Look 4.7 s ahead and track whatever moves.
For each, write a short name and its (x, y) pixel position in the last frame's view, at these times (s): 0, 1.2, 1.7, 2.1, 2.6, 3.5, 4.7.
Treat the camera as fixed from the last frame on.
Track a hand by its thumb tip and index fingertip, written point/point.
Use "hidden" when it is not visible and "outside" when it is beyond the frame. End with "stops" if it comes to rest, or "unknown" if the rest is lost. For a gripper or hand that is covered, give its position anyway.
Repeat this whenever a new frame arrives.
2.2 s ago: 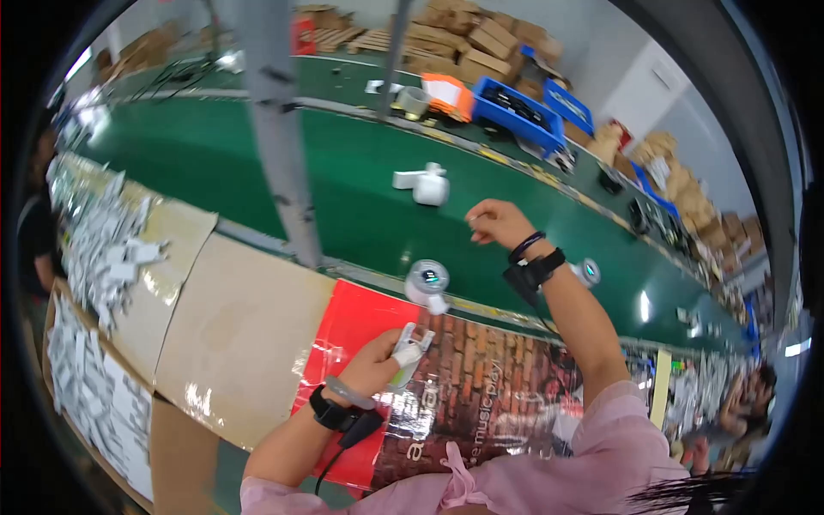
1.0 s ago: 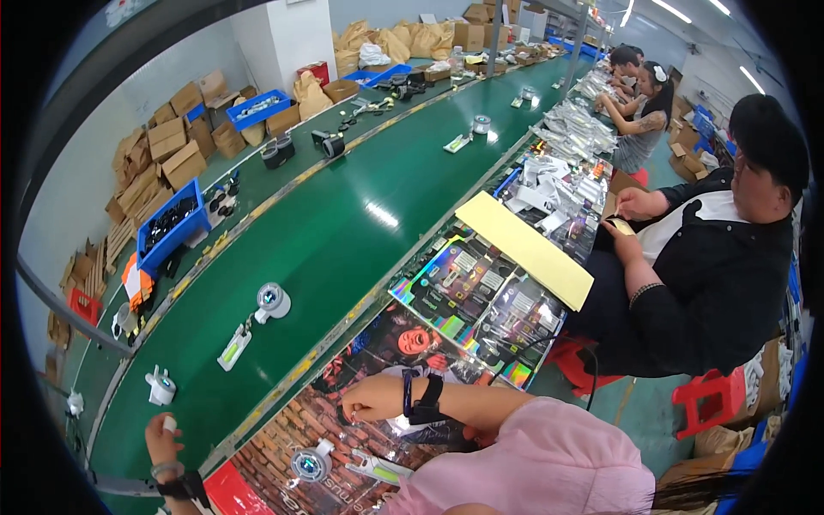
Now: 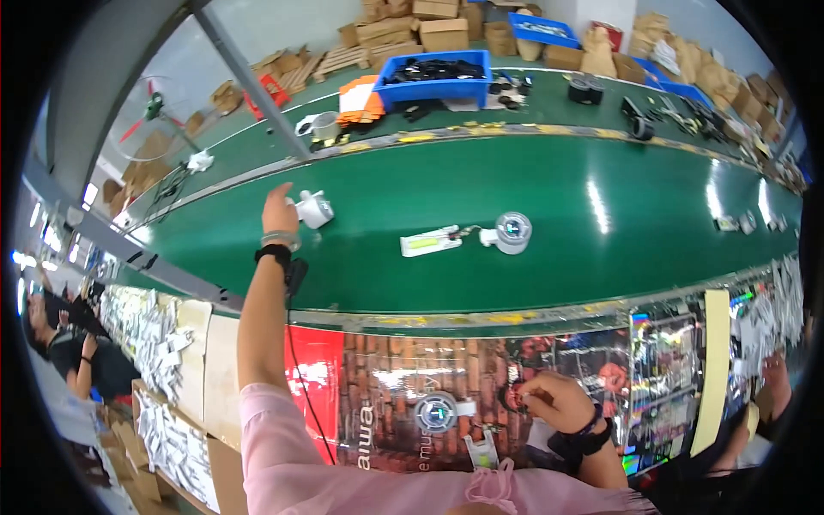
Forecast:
white handheld fan with closed handle: (310, 209) (305, 215) (297, 218) (290, 219) (285, 220) (253, 242) (253, 242)
mini fan with wired open handle and green battery: (487, 237) (487, 237) (487, 237) (487, 237) (487, 237) (487, 237) (389, 260)
left hand: (285, 205)/(289, 184) (297, 229)/(292, 221) (288, 231)/(286, 227) (283, 233)/(281, 229) (278, 236)/(275, 232) (357, 251)/(361, 225) (371, 244)/(385, 246)

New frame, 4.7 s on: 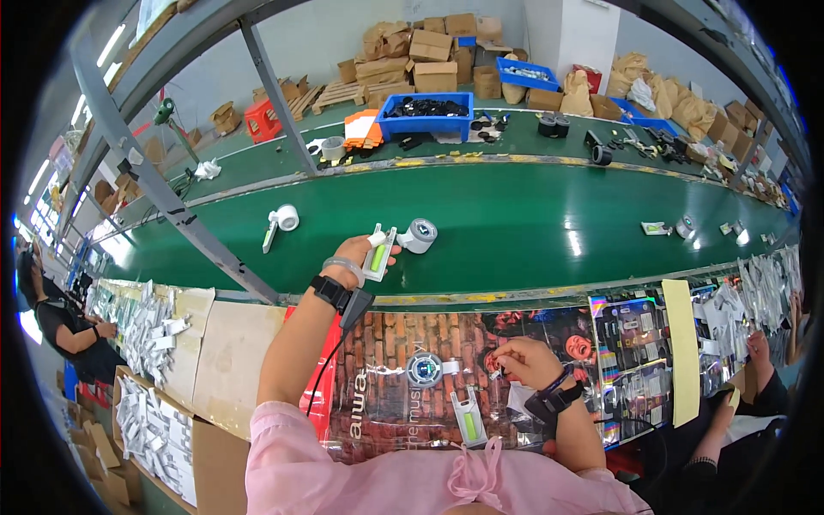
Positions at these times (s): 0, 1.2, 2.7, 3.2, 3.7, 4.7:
mini fan with wired open handle and green battery: (395, 243) (467, 413) (481, 407) stops
left hand: (381, 232)/(391, 238) (463, 401)/(476, 399) (482, 433)/(486, 397) (476, 428)/(484, 398) (481, 426)/(482, 400) (467, 415)/(481, 404)
right hand: (502, 360)/(498, 357) (504, 405)/(500, 386) (498, 423)/(497, 413) (493, 419)/(495, 412) (492, 421)/(494, 410) (485, 428)/(499, 399)

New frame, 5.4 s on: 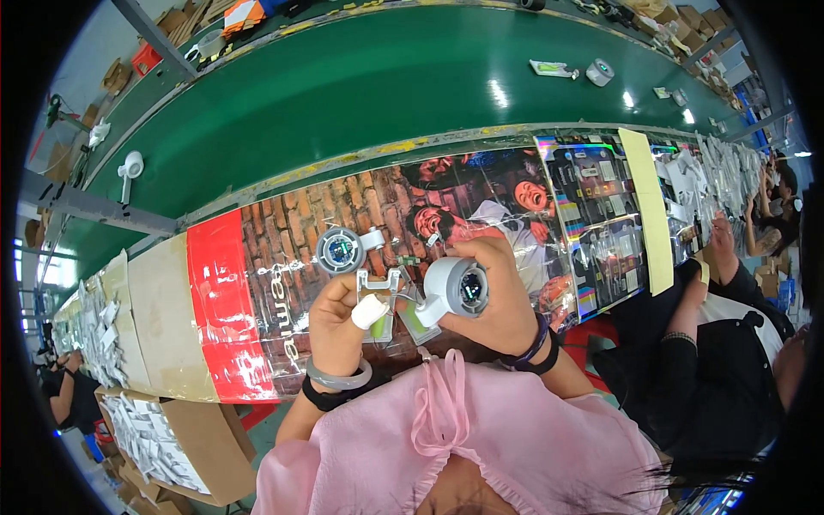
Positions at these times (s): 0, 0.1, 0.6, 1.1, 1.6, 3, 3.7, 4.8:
mini fan with wired open handle and green battery: (360, 248) (360, 248) (360, 248) (360, 248) (360, 248) (360, 248) (361, 292) (326, 289)
mini fan with wired open handle and green battery: (425, 301) (425, 302) (391, 302) (325, 130) (306, 126) (184, 189) stops
left hand: (379, 299)/(376, 283) (377, 301)/(373, 283) (347, 313)/(339, 284) (304, 136)/(304, 134) (288, 118)/(283, 125) (402, 309)/(378, 273) (382, 311)/(377, 285) (388, 318)/(374, 268)
right hand: (445, 312)/(459, 244) (447, 310)/(461, 240) (426, 314)/(422, 231) (353, 142)/(351, 86) (426, 171)/(423, 139) (447, 241)/(441, 230) (442, 262)/(437, 255) (390, 295)/(391, 290)

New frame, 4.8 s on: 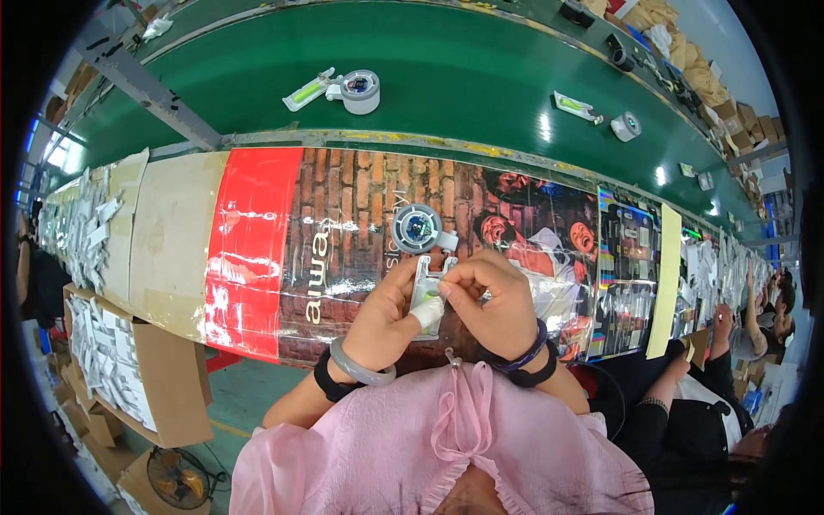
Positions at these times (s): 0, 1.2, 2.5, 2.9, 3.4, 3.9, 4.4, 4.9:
mini fan with wired open handle and green battery: (427, 264) (426, 266) (428, 268) (430, 271) (431, 277) (415, 274) (400, 268) (406, 291)
left hand: (440, 309)/(439, 256) (436, 315)/(437, 259) (433, 323)/(435, 267) (438, 322)/(440, 264) (441, 328)/(439, 271) (423, 307)/(425, 262) (390, 290)/(405, 242) (389, 276)/(403, 243)
right hand: (450, 287)/(453, 283) (449, 288)/(452, 283) (451, 289)/(461, 283) (451, 292)/(462, 273) (445, 298)/(455, 283) (458, 294)/(442, 257) (424, 298)/(419, 236) (445, 314)/(444, 300)

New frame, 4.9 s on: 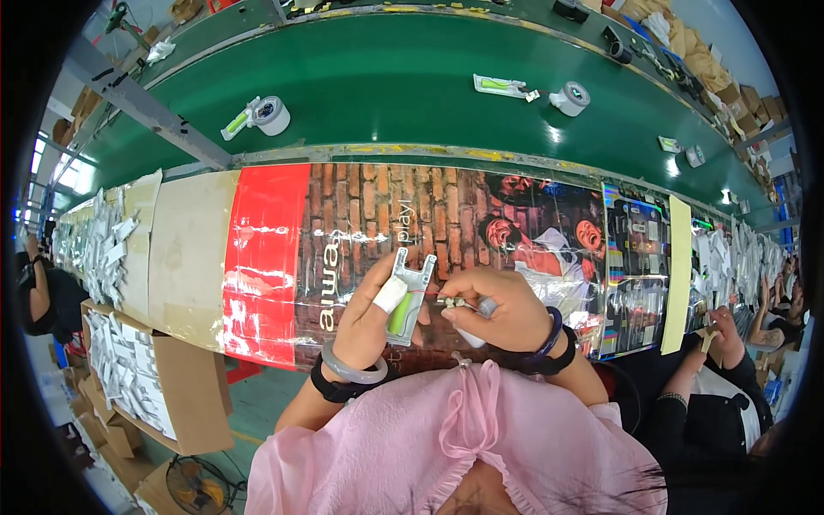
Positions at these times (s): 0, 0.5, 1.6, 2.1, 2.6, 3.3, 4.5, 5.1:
mini fan with wired open handle and green battery: (415, 295) (428, 289) (457, 293) (456, 295) (456, 297) (451, 299) (297, 96) (305, 85)
mini fan with wired open handle and green battery: (551, 97) (551, 97) (551, 97) (551, 97) (551, 97) (551, 97) (551, 97) (439, 56)
left hand: (398, 281)/(411, 249) (413, 279)/(428, 253) (456, 320)/(455, 269) (455, 320)/(458, 272) (452, 314)/(460, 275) (441, 311)/(454, 285) (287, 105)/(292, 110) (290, 90)/(293, 89)
right hand: (453, 316)/(451, 302) (481, 277)/(481, 265) (472, 311)/(474, 299) (470, 306)/(476, 299) (470, 310)/(475, 300) (466, 317)/(468, 304) (497, 168)/(494, 152) (450, 90)/(443, 73)

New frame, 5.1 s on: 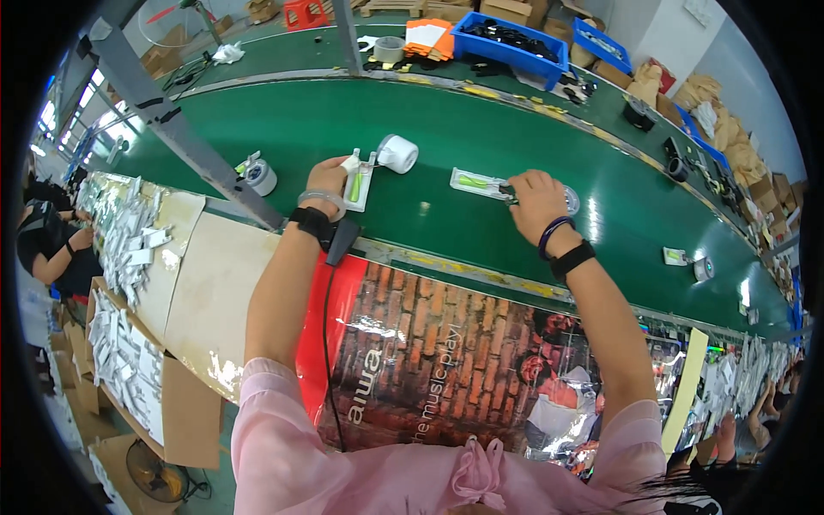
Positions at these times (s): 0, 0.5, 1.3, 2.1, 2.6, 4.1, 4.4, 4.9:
mini fan with wired open handle and green battery: (372, 166) (363, 164) (349, 162) (334, 159) (320, 179) stops
mini fan with wired open handle and green battery: (523, 193) (513, 193) (498, 188) (486, 189) (524, 279) (525, 459) (522, 462) (516, 467)
left hand: (353, 160)/(356, 157) (343, 160)/(346, 157) (330, 158)/(333, 156) (311, 159)/(307, 153) (461, 273)/(482, 215) (489, 419)/(499, 384) (495, 429)/(503, 388) (496, 437)/(501, 398)
right hand: (515, 207)/(512, 187) (520, 203)/(518, 196) (509, 199)/(505, 194) (490, 199)/(493, 198) (497, 266)/(504, 264) (516, 413)/(524, 406) (511, 423)/(518, 416) (508, 428)/(516, 424)

